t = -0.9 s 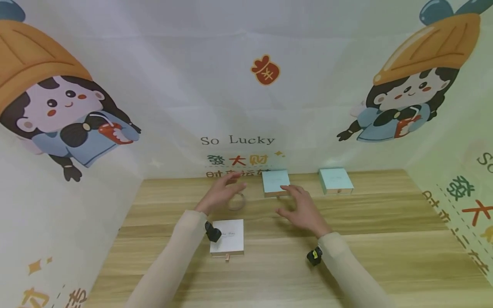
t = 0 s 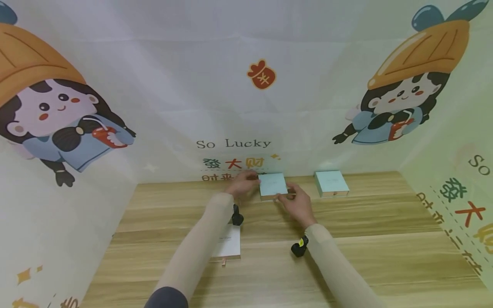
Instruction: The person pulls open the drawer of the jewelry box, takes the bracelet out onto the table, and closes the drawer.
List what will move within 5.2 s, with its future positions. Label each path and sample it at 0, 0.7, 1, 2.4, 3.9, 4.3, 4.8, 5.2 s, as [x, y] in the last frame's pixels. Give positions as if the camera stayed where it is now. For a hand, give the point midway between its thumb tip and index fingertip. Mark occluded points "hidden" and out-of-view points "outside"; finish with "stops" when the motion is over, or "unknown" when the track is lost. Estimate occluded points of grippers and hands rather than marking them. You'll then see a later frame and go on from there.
left hand: [253, 175] [255, 177] [254, 179] [249, 196] [262, 187] stops

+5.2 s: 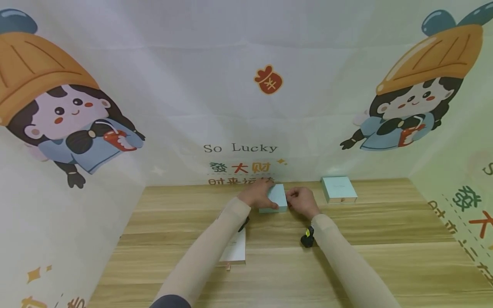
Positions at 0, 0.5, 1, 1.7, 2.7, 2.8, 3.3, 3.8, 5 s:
right hand: [278, 193] [283, 193] [285, 193] [288, 194] [295, 194] [295, 194] [296, 194] stops

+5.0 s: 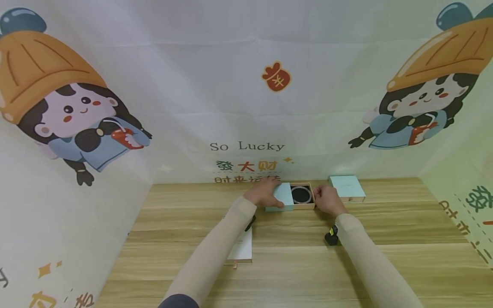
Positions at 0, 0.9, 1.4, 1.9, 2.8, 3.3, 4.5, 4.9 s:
right hand: [306, 193] [305, 191] [301, 187] [296, 185] [284, 191] [283, 192] [286, 191] [285, 198]

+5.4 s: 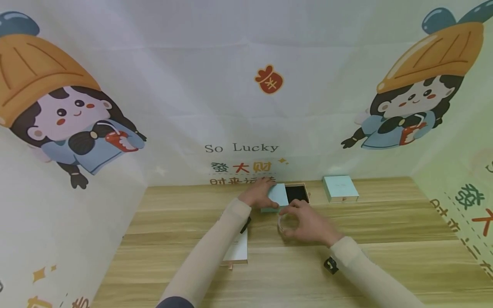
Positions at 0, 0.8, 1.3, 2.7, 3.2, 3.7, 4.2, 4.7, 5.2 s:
silver bangle bracelet: [288, 224] [279, 243] stops
right hand: [273, 219] [265, 237] [264, 239] [288, 186] [296, 178] [298, 188] [299, 190] [296, 192] [288, 192]

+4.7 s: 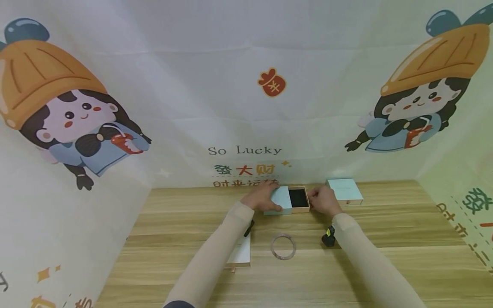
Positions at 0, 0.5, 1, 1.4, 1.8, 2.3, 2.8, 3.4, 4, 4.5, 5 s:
right hand: [300, 195] [292, 195] [287, 195] [282, 195] [284, 192] [282, 184] [279, 189] [281, 192] [285, 198] [283, 203] [283, 203]

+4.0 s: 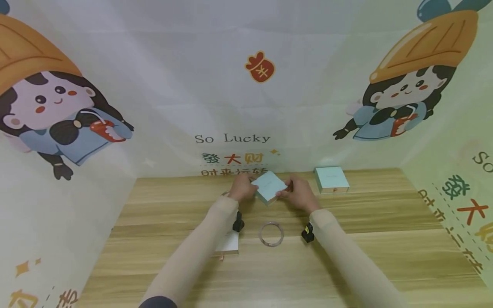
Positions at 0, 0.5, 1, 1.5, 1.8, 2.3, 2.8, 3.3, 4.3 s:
left hand: [251, 181] [251, 176] [252, 175] [252, 175] [257, 170] [285, 175] [304, 184] [311, 184] [309, 183]
right hand: [274, 187] [272, 192] [272, 193] [279, 189] [289, 180] [315, 168] [324, 167] [323, 168] [328, 171]

